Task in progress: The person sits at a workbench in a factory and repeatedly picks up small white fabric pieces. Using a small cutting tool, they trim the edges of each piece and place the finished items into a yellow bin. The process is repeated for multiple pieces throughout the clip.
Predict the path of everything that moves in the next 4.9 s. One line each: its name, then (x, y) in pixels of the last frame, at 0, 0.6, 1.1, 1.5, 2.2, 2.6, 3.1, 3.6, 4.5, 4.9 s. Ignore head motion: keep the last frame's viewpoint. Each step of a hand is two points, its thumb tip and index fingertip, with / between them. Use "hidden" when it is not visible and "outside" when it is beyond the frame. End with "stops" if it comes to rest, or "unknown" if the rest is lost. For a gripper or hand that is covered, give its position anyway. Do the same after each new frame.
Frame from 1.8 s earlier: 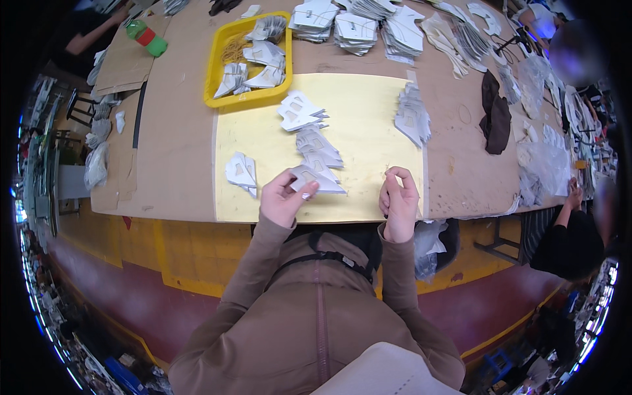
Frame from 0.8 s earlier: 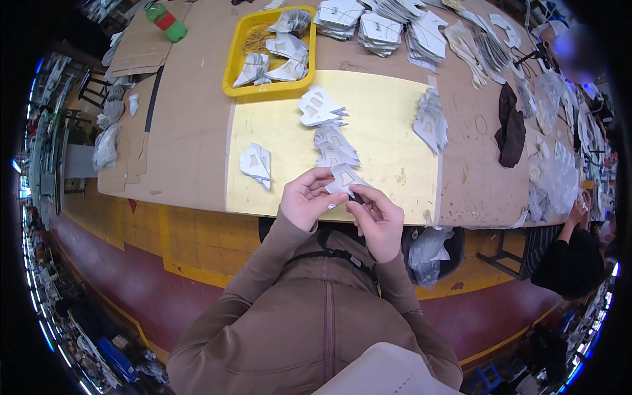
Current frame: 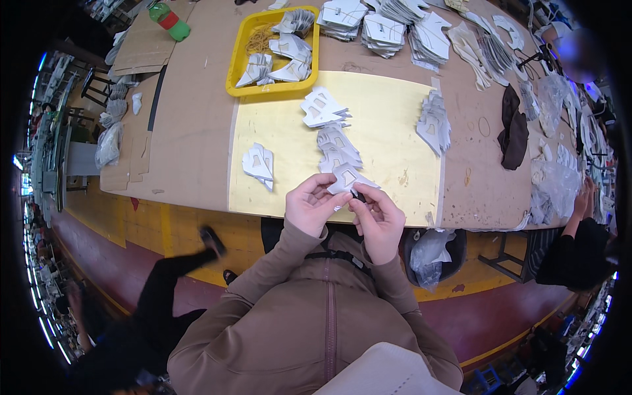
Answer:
small thread snips: (359, 197) (360, 200) (365, 215) (341, 202) (363, 205) (363, 202) (363, 201) (361, 197) (359, 198) (341, 201)
left hand: (343, 198)/(336, 178) (342, 197)/(337, 178) (340, 190)/(337, 174) (337, 185)/(331, 171) (334, 191)/(335, 179) (338, 194)/(338, 180) (337, 195)/(337, 180) (338, 192)/(337, 177) (338, 193)/(336, 180) (330, 182)/(326, 169)
right hand: (352, 204)/(354, 186) (355, 202)/(354, 181) (361, 199)/(355, 182) (340, 217)/(333, 199) (356, 206)/(355, 185) (358, 206)/(358, 185) (357, 206)/(358, 185) (358, 204)/(355, 190) (357, 204)/(355, 190) (341, 215)/(330, 197)

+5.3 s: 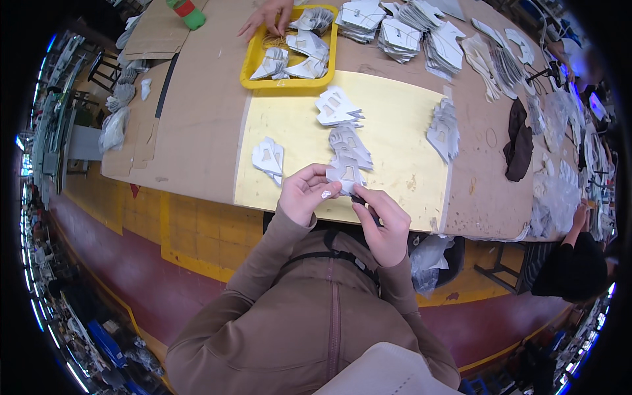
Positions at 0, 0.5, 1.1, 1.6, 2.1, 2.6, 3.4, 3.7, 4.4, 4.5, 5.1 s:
small thread snips: (363, 203) (363, 200) (363, 198) (377, 195) hidden hidden hidden hidden (380, 198) (376, 199) (373, 191)
white fabric piece: (347, 177) (349, 179) (348, 178) (350, 169) (338, 152) (273, 154) stops
white fabric piece: hidden hidden hidden hidden hidden hidden hidden hidden (347, 178) (350, 173) (361, 171)
left hand: (333, 184)/(333, 170) (339, 191)/(339, 175) (340, 190)/(339, 174) (348, 185)/(349, 169) (329, 161)/(326, 148) (276, 144)/(269, 137) (340, 157)/(334, 148) (345, 158)/(342, 152) (340, 181)/(332, 170) (341, 183)/(334, 174) (350, 185)/(346, 153)

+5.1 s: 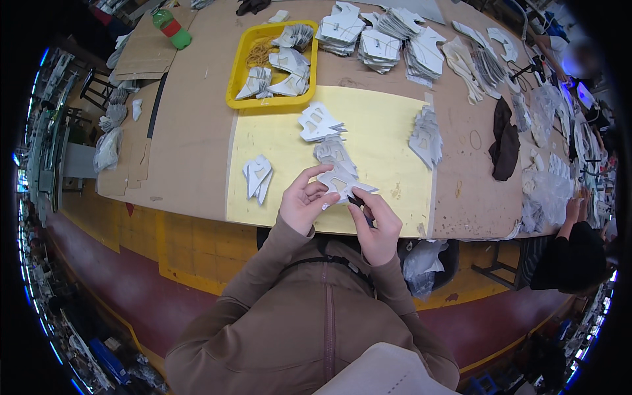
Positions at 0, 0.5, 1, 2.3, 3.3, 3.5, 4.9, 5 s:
small thread snips: (358, 202) (356, 200) (356, 200) hidden (390, 189) stops
white fabric piece: (344, 185) (344, 185) (344, 185) (335, 179) (271, 165) stops
left hand: (335, 198)/(330, 167) (337, 196)/(332, 171) (338, 198)/(331, 175) (327, 188)/(320, 169) (324, 166)/(326, 152) (334, 172)/(335, 162) (342, 184)/(343, 172) (340, 185)/(341, 173)
right hand: (353, 207)/(356, 190) (352, 207)/(356, 190) (349, 207)/(355, 189) (333, 226)/(324, 206) (370, 280)/(370, 273) (376, 282)/(375, 279) (393, 231)/(394, 228) (397, 237)/(397, 233)

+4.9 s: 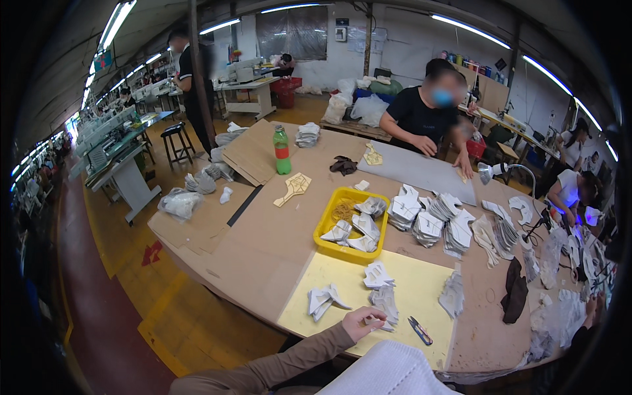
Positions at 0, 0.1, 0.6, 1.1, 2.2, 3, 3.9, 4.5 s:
small thread snips: (420, 331) (420, 331) (420, 331) (420, 331) (420, 331) (420, 331) (432, 330) (397, 331)
black smartphone: hidden hidden hidden (476, 359) (478, 335) (482, 330) (489, 319) (489, 319)
left hand: (381, 325)/(383, 316) (379, 325)/(382, 317) (371, 322)/(373, 317) (361, 313)/(366, 306) (356, 316)/(361, 310) (360, 321)/(364, 314) (367, 330)/(363, 321) (379, 329)/(375, 315)
right hand: (412, 369)/(413, 367) (414, 374)/(414, 372) outside (493, 345)/(497, 340) (504, 325)/(507, 319) (466, 343)/(495, 324) (434, 334)/(431, 325) (391, 341)/(398, 326)

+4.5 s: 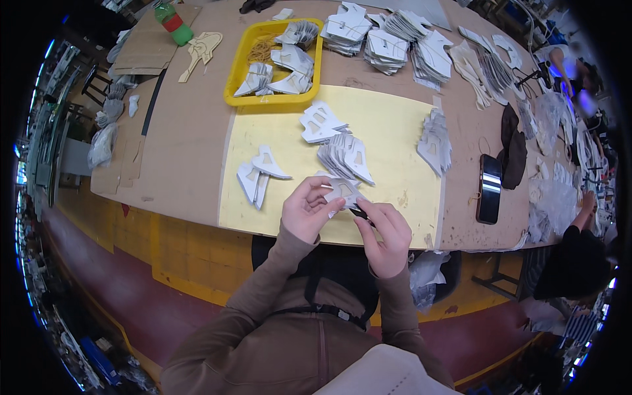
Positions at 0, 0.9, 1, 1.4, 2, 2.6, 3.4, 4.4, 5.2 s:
small thread snips: (360, 213) (352, 214) (366, 221) (359, 217) (351, 222) (363, 233) (358, 224) (360, 226) hidden
white fabric piece: (343, 193) (344, 205) (349, 208) (341, 199) (265, 182) stops
white fabric piece: (334, 184) (334, 184) (334, 184) (334, 184) (334, 184) (354, 211) (348, 214) (353, 213) (325, 199)
left hand: (340, 203)/(331, 182) (339, 218)/(325, 199) (340, 220)/(324, 203) (336, 209)/(324, 192) (265, 184)/(251, 167) (346, 216)/(340, 202) (341, 226)/(346, 212) (345, 228)/(348, 212) (311, 205)/(306, 189)
right hand: (359, 220)/(362, 200) (352, 222)/(354, 202) (353, 223)/(354, 207) (355, 225)/(355, 211) (349, 227)/(348, 206) (358, 235)/(361, 215) (354, 229)/(358, 212) (353, 227)/(358, 210) (326, 241)/(320, 223)

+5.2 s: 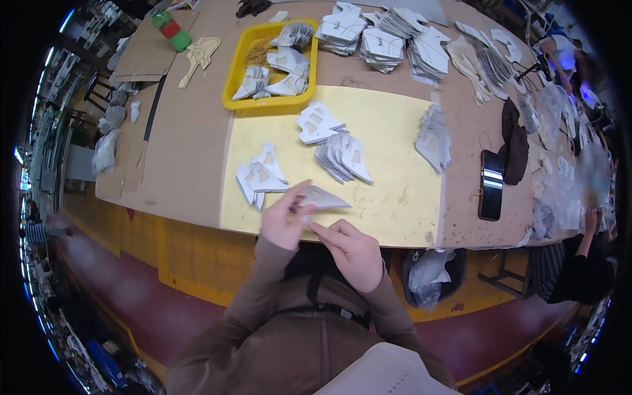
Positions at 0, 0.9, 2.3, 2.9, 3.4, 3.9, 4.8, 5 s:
small thread snips: hidden (356, 213) (359, 213) (358, 216) (351, 211) hidden hidden (372, 223)
white fabric piece: (322, 198) (269, 183) stops
white fabric piece: hidden (341, 189) (354, 195) (353, 198) (350, 196) (336, 180) (344, 188) (338, 180)
left hand: (310, 205)/(305, 189) (336, 203)/(328, 179) (345, 210)/(350, 204) (346, 214)/(351, 207) (341, 213)/(345, 206) (320, 186)/(323, 185) (334, 191)/(332, 193) (326, 192)/(327, 191)
right hand: (326, 241)/(319, 223) (361, 217)/(357, 206) (360, 219)/(362, 200) (361, 221)/(361, 202) (352, 223)/(353, 201) (345, 206)/(345, 190) (347, 231)/(334, 210) (362, 226)/(365, 200)

